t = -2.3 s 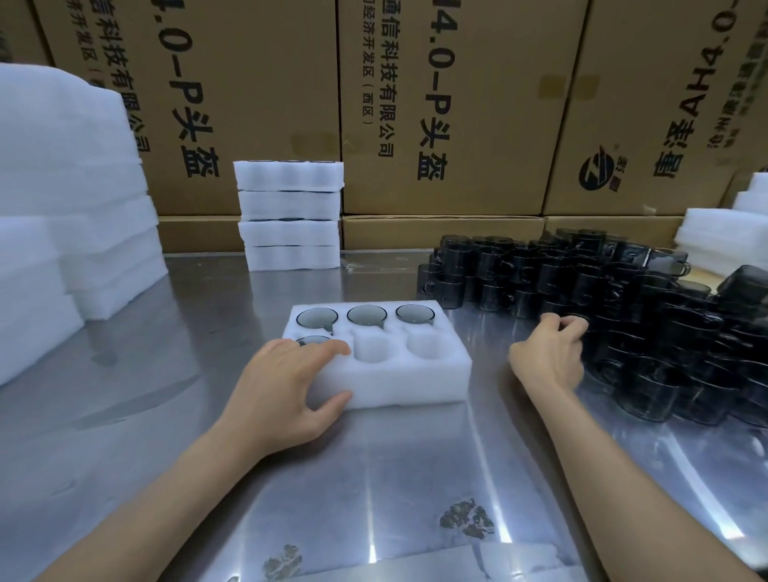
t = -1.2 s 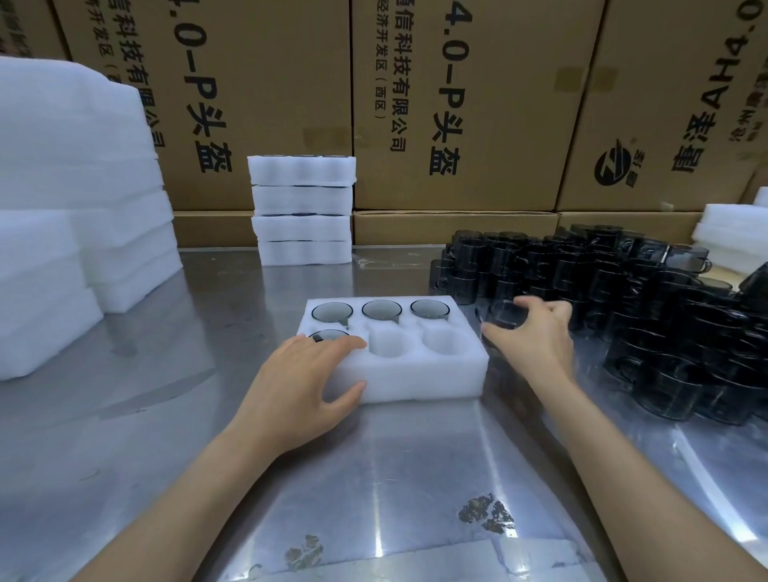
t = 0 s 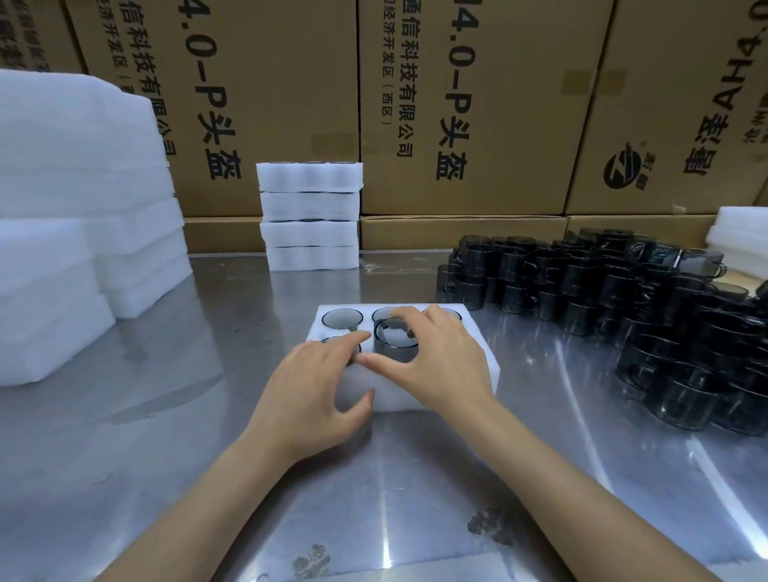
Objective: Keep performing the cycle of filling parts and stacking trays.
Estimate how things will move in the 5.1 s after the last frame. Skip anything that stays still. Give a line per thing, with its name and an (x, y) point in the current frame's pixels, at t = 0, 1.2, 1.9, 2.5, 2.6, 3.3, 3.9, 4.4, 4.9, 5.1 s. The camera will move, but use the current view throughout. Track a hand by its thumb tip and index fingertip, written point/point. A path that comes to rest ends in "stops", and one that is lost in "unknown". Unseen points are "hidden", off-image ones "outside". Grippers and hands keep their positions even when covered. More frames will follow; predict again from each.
smoked glass mug: hidden (620, 360) (528, 339) (503, 309) (484, 310) (459, 338) (454, 349) stops
left hand: (370, 395)/(367, 339) (378, 394)/(389, 358) (378, 393)/(388, 361) (376, 394)/(389, 362) (373, 396)/(388, 362) (376, 395)/(389, 359) (449, 392)/(454, 316) (432, 423)/(439, 359) (326, 348)/(275, 332) (340, 336)/(338, 339)
right hand: (356, 355)/(384, 313) (555, 349)/(591, 336) (512, 337)/(519, 319) (499, 309)/(506, 270) (474, 311)/(477, 270) (436, 342)/(437, 306) (462, 330)/(443, 305) (446, 349)/(435, 323) (478, 345)/(463, 355) (464, 342)/(450, 345)

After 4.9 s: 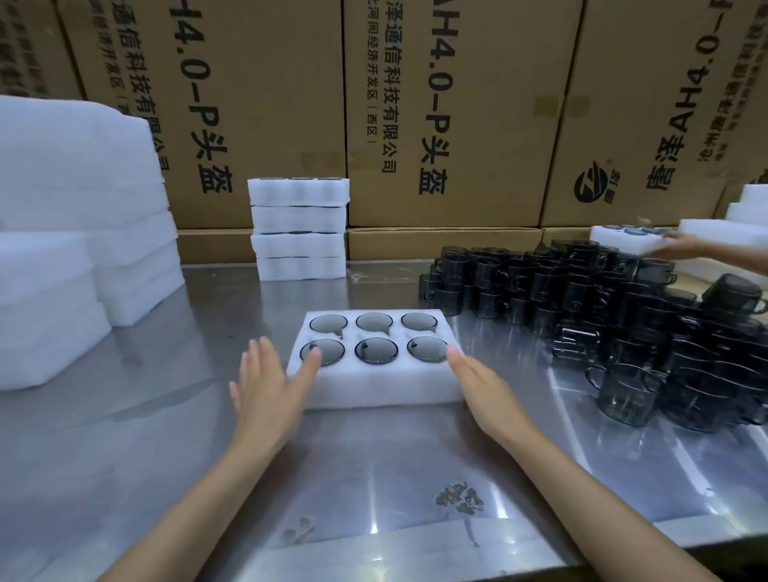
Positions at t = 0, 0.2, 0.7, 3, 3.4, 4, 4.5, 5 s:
white foam tray: (376, 358) (375, 354) (359, 311) hidden (293, 165) stops
white foam tray: (41, 260) (41, 260) (41, 260) (41, 260) (41, 260) (41, 260) (41, 260) outside
smoked glass mug: (376, 350) (375, 346) (358, 307) hidden hidden hidden hidden hidden
smoked glass mug: (428, 349) (425, 345) (409, 308) hidden hidden hidden hidden hidden
left hand: (312, 350)/(266, 336) (325, 338)/(324, 342) (319, 318)/(314, 287) unknown
right hand: (448, 345)/(438, 355) (435, 342)/(425, 346) (413, 312)/(409, 306) unknown

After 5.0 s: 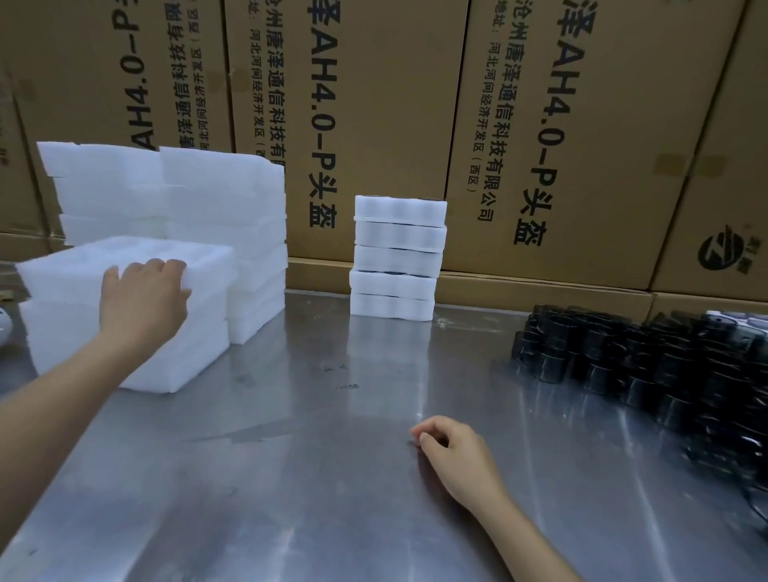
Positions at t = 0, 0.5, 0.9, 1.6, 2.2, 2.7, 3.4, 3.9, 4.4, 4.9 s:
white foam tray: (130, 271) (346, 405) (408, 410) (452, 424) (478, 433) stops
smoked glass mug: hidden (733, 456) (733, 456) (733, 456) (733, 456) (721, 452) (608, 391) (504, 385) (437, 339) (426, 371)
left hand: (173, 286)/(163, 272) (441, 455)/(429, 424) (350, 353)/(349, 342) (388, 376)/(396, 382) (388, 373)/(394, 374) (398, 374)/(404, 369) (417, 386)/(428, 378) (472, 404)/(463, 366) (431, 331)/(422, 315) (412, 353)/(413, 346)
right hand: (422, 435)/(408, 436) (462, 386)/(442, 398) (492, 395)/(483, 409) (526, 384)/(507, 394) (630, 422)/(665, 408) (660, 442)/(683, 425) (621, 362)/(613, 374) (501, 361)/(502, 337) (455, 322)/(456, 337) (429, 377)/(450, 386)

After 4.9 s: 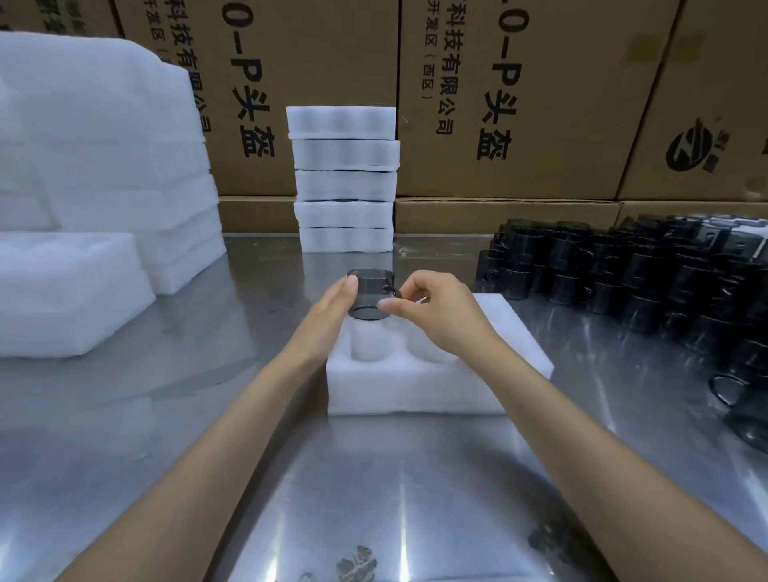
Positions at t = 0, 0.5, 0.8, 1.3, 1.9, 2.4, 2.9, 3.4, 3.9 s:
left hand: (355, 276)/(361, 270) (350, 274)/(381, 290) (350, 280)/(354, 262) (340, 303)/(366, 309) (338, 307)/(354, 298) (352, 320)/(360, 294) (354, 317)/(363, 292) (355, 317)/(364, 291) (345, 319)/(362, 293)
right hand: (376, 300)/(401, 308) (388, 272)/(391, 317) (398, 276)/(384, 256) (396, 305)/(379, 298) (522, 262)/(506, 252) (520, 279)/(538, 250) (517, 258)/(538, 232) (528, 256)/(531, 263) (522, 248)/(517, 264)

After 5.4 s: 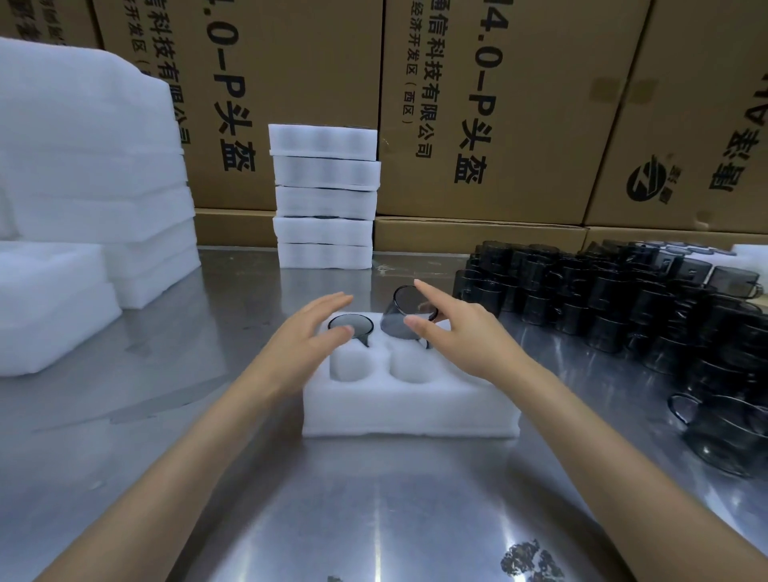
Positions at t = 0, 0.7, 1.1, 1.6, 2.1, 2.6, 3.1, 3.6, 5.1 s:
smoked glass mug: (409, 313) (409, 317) (404, 325) (400, 329) (407, 328) stops
smoked glass mug: hidden hidden hidden hidden hidden (513, 313) (495, 309) (511, 326) (468, 327)
left hand: (351, 326)/(356, 290) (407, 332)/(396, 272) (396, 339)/(406, 288) (401, 354)/(399, 314) (386, 331)/(398, 313) (342, 304)/(364, 305) (352, 317)/(374, 318) (356, 328)/(377, 331) (427, 329)/(433, 284)
right hand: (408, 314)/(415, 275) (419, 300)/(417, 260) (421, 318)/(401, 282) (408, 332)/(389, 310) (427, 295)/(422, 284) (502, 324)/(512, 295) (471, 310)/(490, 304) (496, 328)/(500, 334) (495, 318)/(469, 283)

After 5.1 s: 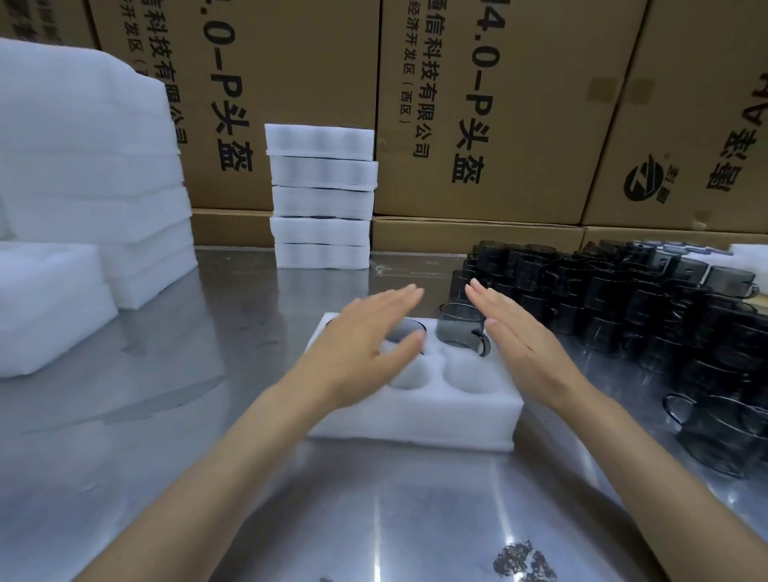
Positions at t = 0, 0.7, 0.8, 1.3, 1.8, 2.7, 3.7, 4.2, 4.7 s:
smoked glass mug: hidden hidden hidden hidden (566, 293) (583, 286) (363, 302) (356, 326) (340, 350)
left hand: (421, 329)/(427, 284) (465, 364)/(460, 339) (467, 362)/(463, 329) (427, 404)/(404, 390) (440, 392)/(405, 395) (441, 393)/(412, 390) (373, 327)/(379, 322) (296, 290)/(319, 288) (312, 304)/(349, 304)
right hand: (489, 319)/(463, 283) (479, 334)/(444, 322) (481, 332)/(452, 313) (584, 311)/(594, 288) (547, 306)/(556, 285) (577, 292)/(585, 288) (370, 313)/(366, 260) (311, 343)/(359, 292) (296, 369)/(338, 329)

